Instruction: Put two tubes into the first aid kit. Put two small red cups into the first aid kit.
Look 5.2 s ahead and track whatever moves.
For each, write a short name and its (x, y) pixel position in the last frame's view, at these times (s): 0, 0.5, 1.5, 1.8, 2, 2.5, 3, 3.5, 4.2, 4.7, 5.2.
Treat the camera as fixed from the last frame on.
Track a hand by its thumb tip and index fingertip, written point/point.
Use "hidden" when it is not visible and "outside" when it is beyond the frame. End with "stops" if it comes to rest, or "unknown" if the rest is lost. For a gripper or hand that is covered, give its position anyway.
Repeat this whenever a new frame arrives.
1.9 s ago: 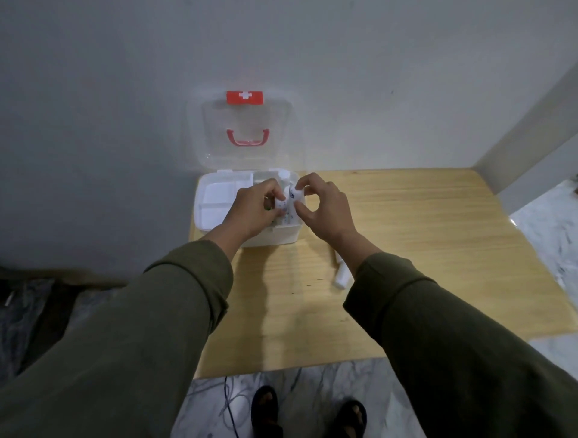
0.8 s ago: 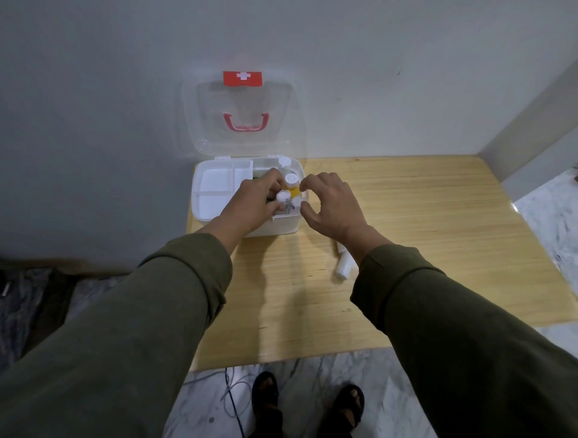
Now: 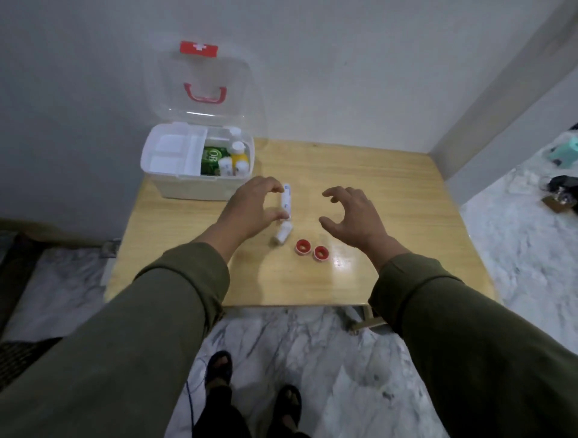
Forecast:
small red cup: (303, 247) (303, 247) (246, 185) (165, 134) (148, 122) (159, 128) (164, 132) stops
small red cup: (322, 253) (322, 253) (286, 188) (213, 137) (184, 128) (174, 139) (177, 143) stops
left hand: (288, 214)/(281, 191) (306, 261)/(300, 229) (255, 194)/(245, 172) (173, 145)/(165, 123) (152, 130)/(146, 110) (159, 133)/(163, 115) (163, 136)/(172, 118) (164, 135)/(171, 118) (165, 122)/(169, 108) (257, 154)/(256, 140) (296, 223)/(278, 215)
right hand: (322, 219)/(324, 195) (320, 266)/(325, 238) (281, 197)/(287, 181) (206, 143)/(216, 128) (178, 133)/(189, 119) (169, 141)/(180, 129) (170, 143)/(182, 137) (169, 144)/(182, 139) (183, 125)/(192, 115) (273, 160)/(282, 152) (293, 194)/(303, 190)

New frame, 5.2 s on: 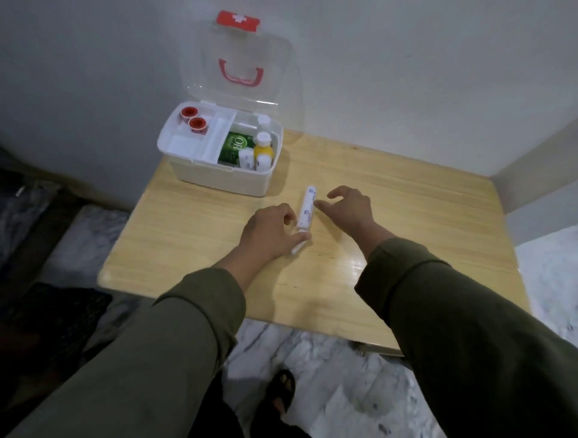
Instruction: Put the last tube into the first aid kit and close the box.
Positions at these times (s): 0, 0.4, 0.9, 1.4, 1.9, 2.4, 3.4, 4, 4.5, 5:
long white tube: (307, 208) (307, 210) (308, 131) (216, 116) (213, 136) stops
small white roll: (298, 246) (283, 236) (196, 133) (186, 128) (187, 147) (186, 146) (186, 146) (186, 146) hidden hidden
clear first aid kit lid with red handle: (240, 65) (240, 65) (240, 65) (240, 65) (240, 65) (240, 65) (223, 94) (219, 138) (221, 138) (226, 138)
left hand: (311, 234)/(294, 220) (290, 239)/(281, 234) (200, 135)/(191, 134) (185, 127)/(172, 124) (187, 128)/(173, 122) outside/(164, 20) (119, 37)/(157, 67) (145, 118)/(156, 124) (190, 160)/(183, 110) (193, 154)/(190, 108)
right hand: (315, 199)/(328, 196) (301, 210)/(318, 210) (304, 133)/(318, 136) (210, 117)/(232, 122) (217, 125)/(241, 126) (308, 26)/(316, 45) (275, 74)/(280, 102) (253, 137)/(260, 156) (215, 169)/(238, 122) (216, 169)/(234, 121)

